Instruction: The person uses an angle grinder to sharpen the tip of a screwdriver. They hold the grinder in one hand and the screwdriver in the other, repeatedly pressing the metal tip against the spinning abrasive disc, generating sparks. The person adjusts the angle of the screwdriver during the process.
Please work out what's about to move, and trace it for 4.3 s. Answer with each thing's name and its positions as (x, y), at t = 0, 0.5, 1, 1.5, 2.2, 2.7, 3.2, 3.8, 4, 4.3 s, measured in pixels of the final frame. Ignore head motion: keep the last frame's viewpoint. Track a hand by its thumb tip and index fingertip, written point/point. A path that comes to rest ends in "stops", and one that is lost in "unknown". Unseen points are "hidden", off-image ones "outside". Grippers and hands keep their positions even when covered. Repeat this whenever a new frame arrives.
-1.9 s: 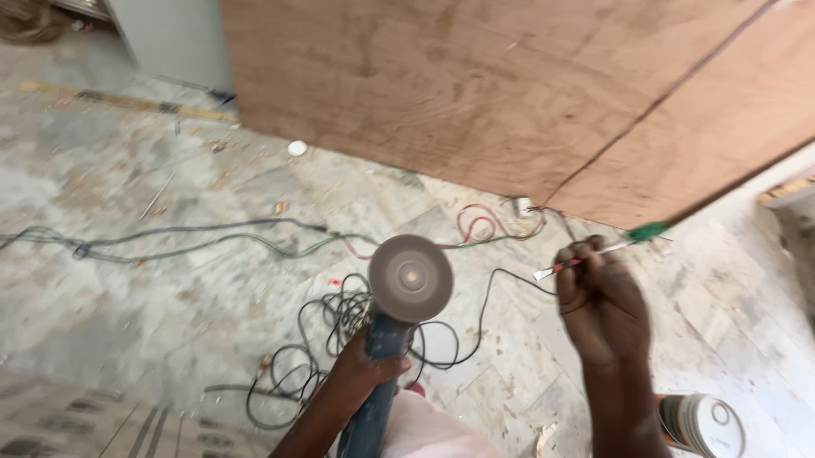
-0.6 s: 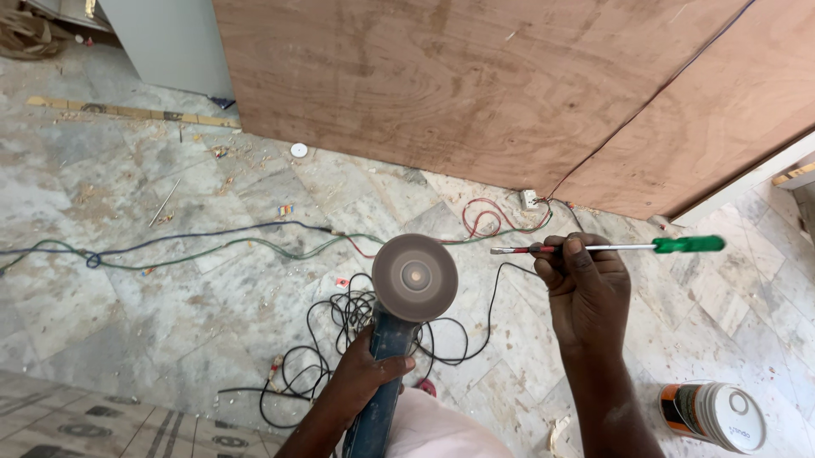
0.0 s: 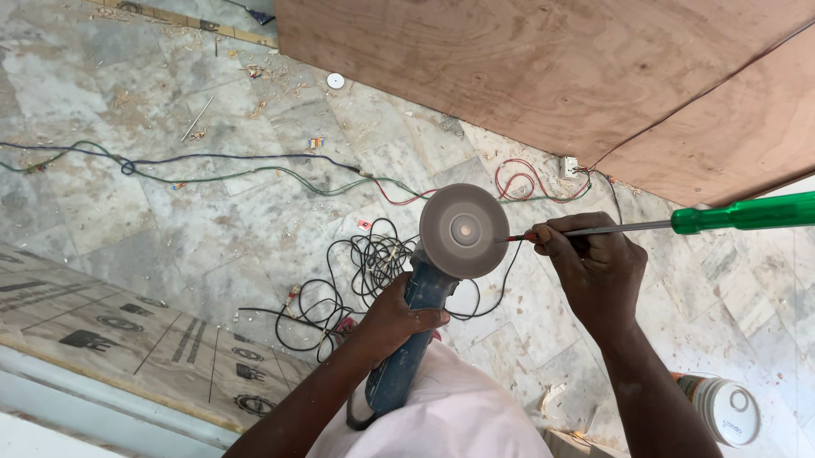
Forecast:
blue angle grinder: (430, 288) (431, 287) (430, 288) (431, 289) (424, 281) (414, 273) (399, 244) (398, 282) stops
green-handled screwdriver: (643, 226) (629, 221) (627, 221) (627, 220) (668, 228) (695, 250) (646, 265) (590, 283) stops
left hand: (446, 317)/(435, 289) (447, 318)/(436, 292) (446, 317)/(436, 292) (447, 319)/(436, 291) (440, 312)/(423, 288) (428, 304)/(415, 281) (395, 281)/(378, 252) (422, 312)/(396, 282) stops
right hand: (542, 228)/(552, 227) (531, 231)/(544, 227) (529, 232)/(541, 228) (529, 233)/(541, 231) (667, 228)/(655, 225) (648, 221)/(630, 217) (487, 209)/(488, 207) (556, 284)/(553, 265) (551, 281)/(547, 263) (545, 279)/(540, 261)

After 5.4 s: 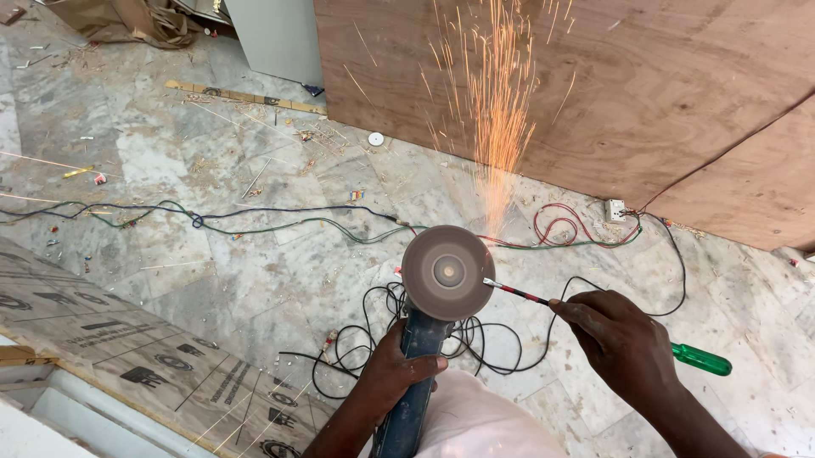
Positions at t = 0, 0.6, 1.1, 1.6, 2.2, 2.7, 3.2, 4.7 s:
right hand: (566, 319)/(558, 305) (567, 320)/(556, 306) (593, 326)/(587, 310) (603, 331)/(589, 326) (570, 324)/(565, 308) (573, 314)/(563, 300) stops

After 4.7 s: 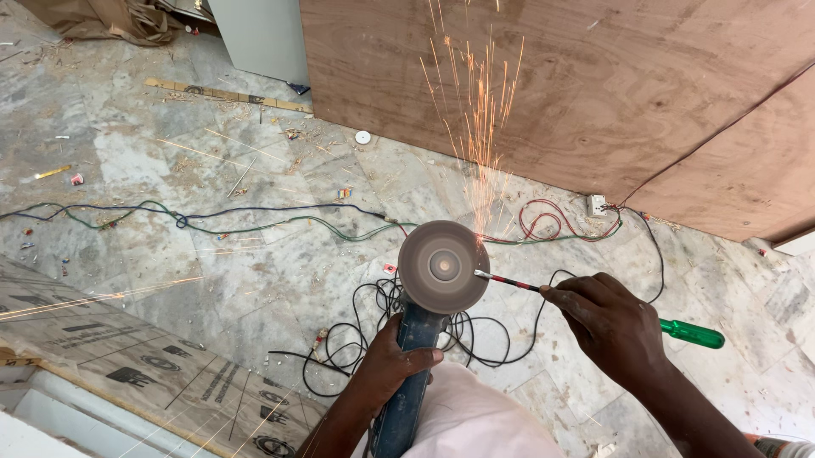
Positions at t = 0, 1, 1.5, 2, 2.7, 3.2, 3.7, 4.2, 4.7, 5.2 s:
green-handled screwdriver: (599, 307) (571, 324) (584, 325) (584, 317) (581, 312) (584, 311) (585, 311) (607, 313) (597, 313) (593, 311)
right hand: (558, 306)/(545, 291) (577, 330)/(564, 316) (560, 324)/(544, 301) (561, 318)/(534, 292) (561, 314)/(533, 287) (561, 311)/(536, 285) (560, 312)/(536, 288) (575, 315)/(570, 293) (561, 311)/(554, 294) (553, 306)/(546, 290)

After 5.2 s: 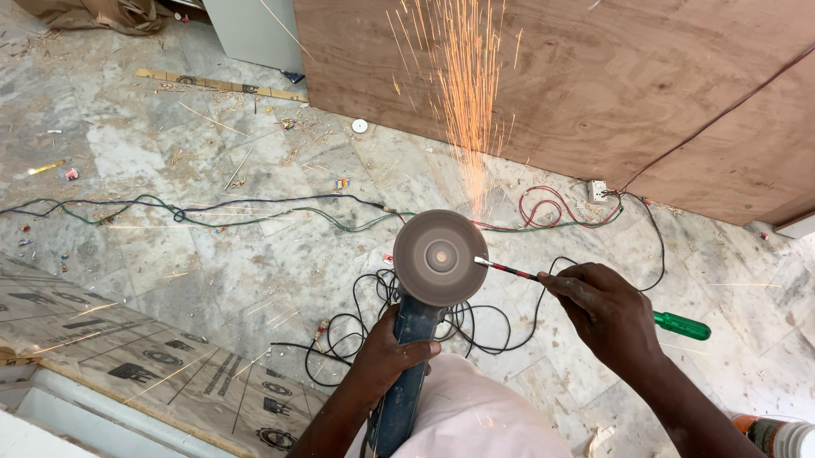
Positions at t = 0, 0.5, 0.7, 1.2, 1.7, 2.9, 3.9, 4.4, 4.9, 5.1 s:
blue angle grinder: (419, 318) (419, 319) (419, 319) (418, 319) (420, 321) (390, 307) (399, 314) (409, 314) stops
green-handled screwdriver: (592, 296) (590, 297) (589, 297) (589, 295) (589, 294) (563, 303) (707, 301) (570, 289) stops
left hand: (435, 345)/(419, 313) (435, 345)/(417, 312) (435, 346)/(419, 314) (436, 346)/(420, 313) (436, 346)/(421, 316) (418, 335)/(408, 317) (418, 343)/(402, 313) (430, 338)/(411, 308) stops
right hand: (552, 293)/(544, 277) (552, 293)/(542, 280) (551, 291)/(541, 279) (550, 289)/(540, 278) (551, 289)/(540, 276) (572, 309)/(560, 299) (697, 286)/(698, 284) (540, 288)/(531, 266) (548, 290)/(528, 267) (553, 292)/(528, 266)

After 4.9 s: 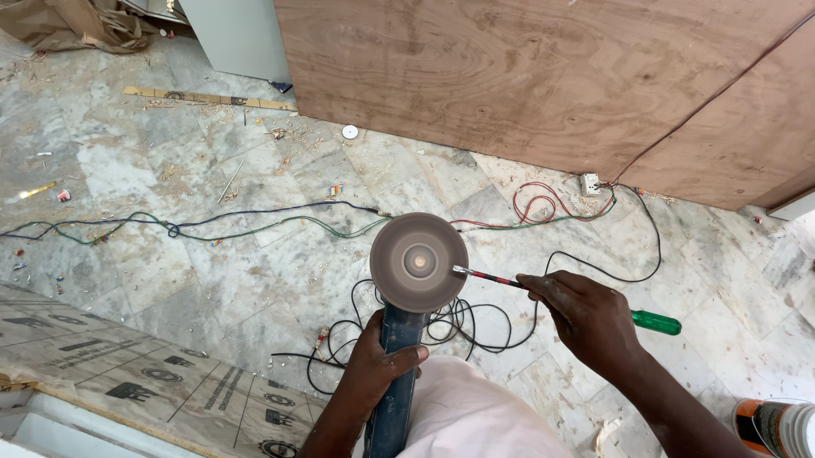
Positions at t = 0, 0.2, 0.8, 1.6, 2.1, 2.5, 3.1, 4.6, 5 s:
green-handled screwdriver: (565, 298) (567, 297) (567, 300) (565, 299) (566, 299) (569, 300) (568, 293) (549, 302) (545, 301)
right hand: (541, 297)/(519, 275) (545, 298)/(519, 273) (550, 298)/(511, 275) (549, 298)/(509, 274) (549, 297)/(508, 272) (552, 299)/(511, 274) (566, 295)/(549, 280) (545, 315)/(538, 300) (538, 313)/(538, 304)

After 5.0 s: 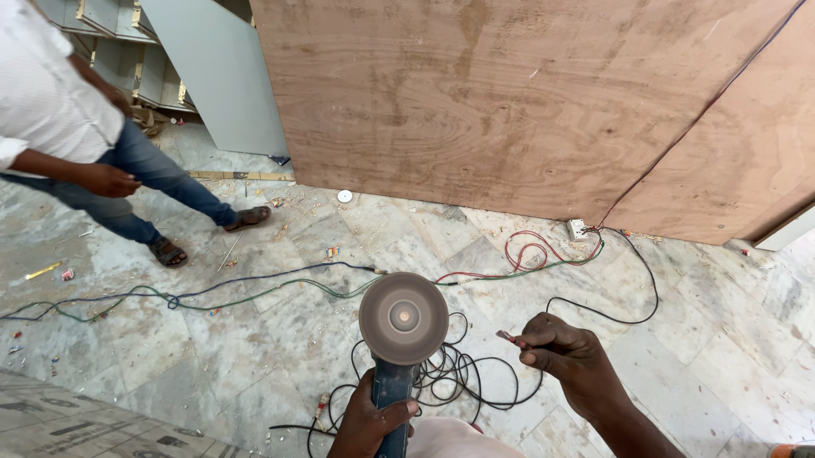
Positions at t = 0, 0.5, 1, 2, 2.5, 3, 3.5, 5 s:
green-handled screwdriver: (527, 346) (543, 348) (551, 350) (525, 331) (523, 327) (527, 326) (517, 329) (520, 325)
right hand: (523, 358)/(522, 350) (510, 349)/(508, 331) (510, 348)/(510, 334) (482, 333)/(478, 323) (481, 332)/(474, 321) (483, 331)/(479, 321) (489, 328)/(489, 315) (479, 325)/(479, 314)

